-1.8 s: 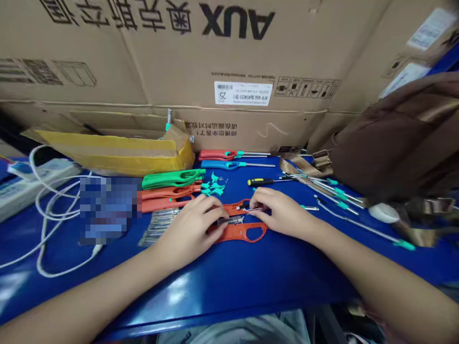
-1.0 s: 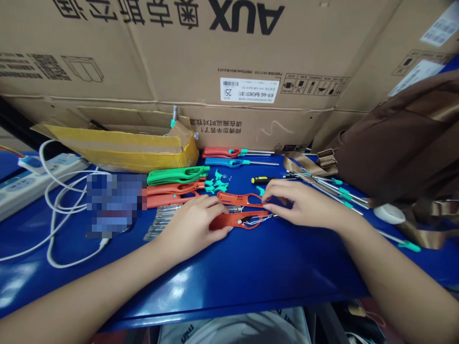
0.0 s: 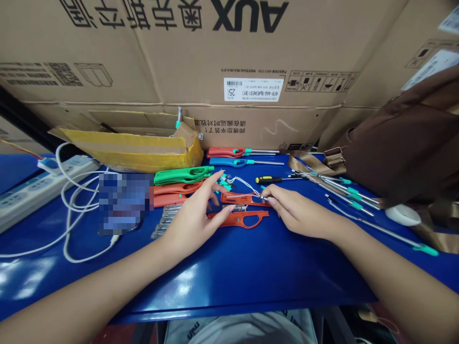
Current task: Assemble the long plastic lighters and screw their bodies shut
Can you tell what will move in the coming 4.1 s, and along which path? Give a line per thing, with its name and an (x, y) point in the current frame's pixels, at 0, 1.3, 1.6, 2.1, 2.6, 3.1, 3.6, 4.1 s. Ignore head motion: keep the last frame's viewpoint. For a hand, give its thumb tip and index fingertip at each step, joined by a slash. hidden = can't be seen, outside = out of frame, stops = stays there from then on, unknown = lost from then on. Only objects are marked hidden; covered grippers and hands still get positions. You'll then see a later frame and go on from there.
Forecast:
orange lighter shell half (cover): (237, 219) (236, 220) (236, 219) (237, 219) (240, 223) (239, 215) (239, 209) (239, 202)
orange lighter shell half (base): (243, 199) (243, 199) (243, 199) (243, 199) (243, 199) (246, 195) (242, 239) (245, 222)
metal lighter nozzle with white wires: (264, 198) (263, 202) (264, 207) (263, 206) (279, 184) (273, 196) (277, 220) (264, 203)
left hand: (230, 206)/(225, 173) (233, 215)/(236, 212) (229, 208)/(229, 211) (235, 220)/(233, 210) (234, 231)/(237, 216) (233, 223)/(236, 214) (235, 221)/(235, 212) (234, 225)/(239, 213)
right hand: (267, 201)/(262, 204) (260, 209)/(265, 208) (267, 210)/(268, 210) (267, 207)/(263, 211) (281, 190)/(278, 186) (265, 199)/(265, 201) (269, 228)/(274, 232) (266, 208)/(267, 214)

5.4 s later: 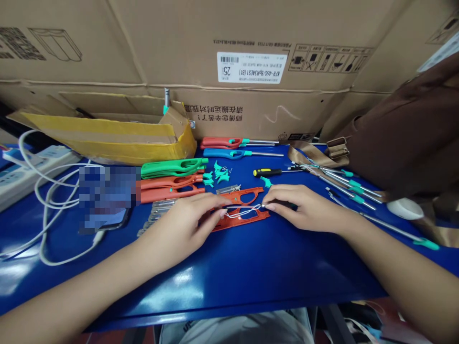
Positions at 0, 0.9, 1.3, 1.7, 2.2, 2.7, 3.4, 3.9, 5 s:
metal lighter nozzle with white wires: (265, 205) (269, 208) (268, 208) (273, 210) (268, 209) (267, 208) (261, 209) (259, 212) (257, 217)
left hand: (225, 211)/(232, 210) (224, 212)/(232, 210) (229, 209)/(234, 218) (241, 211)/(242, 214) (229, 216)/(233, 214) (229, 219)/(233, 216) (232, 220)/(243, 214) (233, 220)/(237, 220) (243, 235)/(244, 233)
right hand: (267, 207)/(262, 211) (268, 215)/(261, 211) (261, 216)/(269, 215) (262, 211)/(282, 218) (261, 212)/(272, 217) (261, 217)/(262, 212) (258, 212)/(255, 212) (256, 216)/(253, 216) (249, 227)/(250, 219)

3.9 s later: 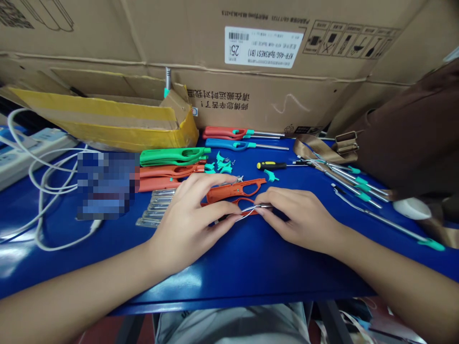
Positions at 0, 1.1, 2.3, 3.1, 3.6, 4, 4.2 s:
metal lighter nozzle with white wires: (263, 205) (261, 210) (273, 203) (273, 204) (268, 207) stops
left hand: (236, 212)/(240, 212) (246, 227)/(247, 226) (227, 206)/(233, 206) stops
right hand: (260, 209)/(257, 209) (252, 220)/(253, 212) (266, 206)/(269, 208) (268, 209)/(269, 209) (273, 206)/(259, 212) (266, 205)/(258, 211) (264, 207)/(260, 208)

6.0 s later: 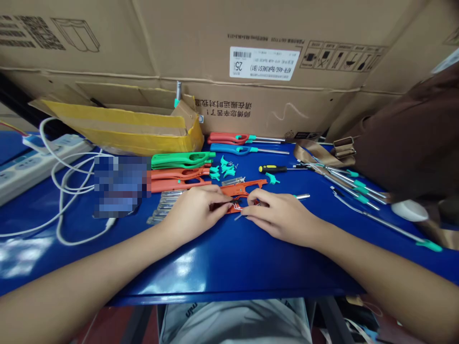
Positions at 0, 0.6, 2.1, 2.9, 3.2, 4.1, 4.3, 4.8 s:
metal lighter nozzle with white wires: (296, 198) (298, 200) (285, 208) (273, 209) (275, 210) (264, 210) stops
teal plastic trigger: (273, 179) (273, 179) (268, 179) (247, 206) (248, 214) (252, 207) stops
left hand: (230, 205)/(235, 205) (231, 216)/(235, 204) (235, 214)/(240, 213) (241, 216)/(245, 212) (241, 217)/(249, 209) (233, 210)/(237, 208) stops
right hand: (251, 216)/(243, 215) (256, 228)/(248, 228) (277, 184)/(277, 188) (254, 216)/(252, 211) (255, 217)/(260, 222) (266, 207)/(266, 213) (265, 207)/(267, 213) (262, 209)/(262, 214)

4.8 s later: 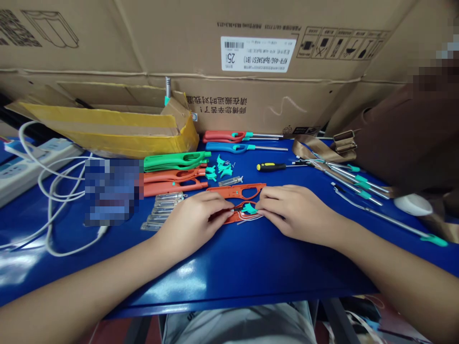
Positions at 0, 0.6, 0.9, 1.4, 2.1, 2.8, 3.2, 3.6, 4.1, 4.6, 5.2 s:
orange lighter shell half (base): (234, 217) (234, 217) (234, 218) (234, 218) (239, 218) (237, 216) (237, 216) (240, 215) (240, 213) (241, 212) (239, 208)
metal lighter nozzle with white wires: (261, 212) (260, 213) (259, 213) (260, 214) (257, 217) (301, 201) (301, 201) (303, 201) (272, 210) (300, 197) (307, 194)
left hand: (231, 212)/(235, 210) (231, 212)/(237, 211) (231, 213)/(238, 210) (231, 213)/(242, 205) (232, 219)/(246, 213) (236, 224)/(246, 215) (236, 225)/(246, 215) (236, 224)/(247, 212) (233, 222)/(245, 211) (234, 221)/(248, 211) (233, 221)/(252, 214)
right hand: (261, 209)/(261, 214) (259, 210)/(256, 216) (259, 211)/(256, 217) (261, 212)/(257, 219) (262, 218)/(252, 215) (249, 225)/(247, 224) (248, 228)/(243, 224) (257, 229)/(252, 232) (267, 237)/(256, 220) (255, 217)/(254, 217) (259, 207)/(258, 211)

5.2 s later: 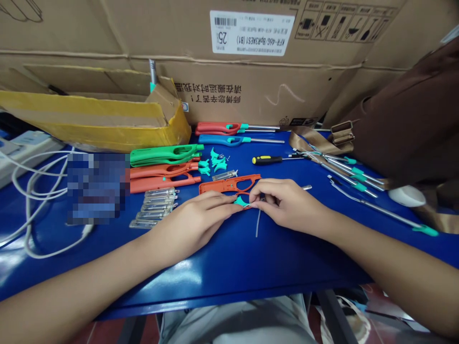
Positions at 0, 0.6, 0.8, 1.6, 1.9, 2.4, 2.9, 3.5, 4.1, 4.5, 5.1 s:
metal lighter nozzle with white wires: (303, 188) (264, 200) (264, 199) (303, 190) (303, 190) (301, 188) (305, 187) (252, 206) (253, 204) (266, 197) (278, 190)
right hand: (254, 201)/(253, 206) (253, 206)/(254, 206) (253, 203)/(254, 205) (252, 212)/(243, 213) (251, 212)/(246, 214) (251, 210)/(245, 214) (254, 209)/(248, 213) (258, 210)/(255, 214) (259, 210)/(257, 215) (259, 212)/(256, 218) (256, 210)/(255, 219)

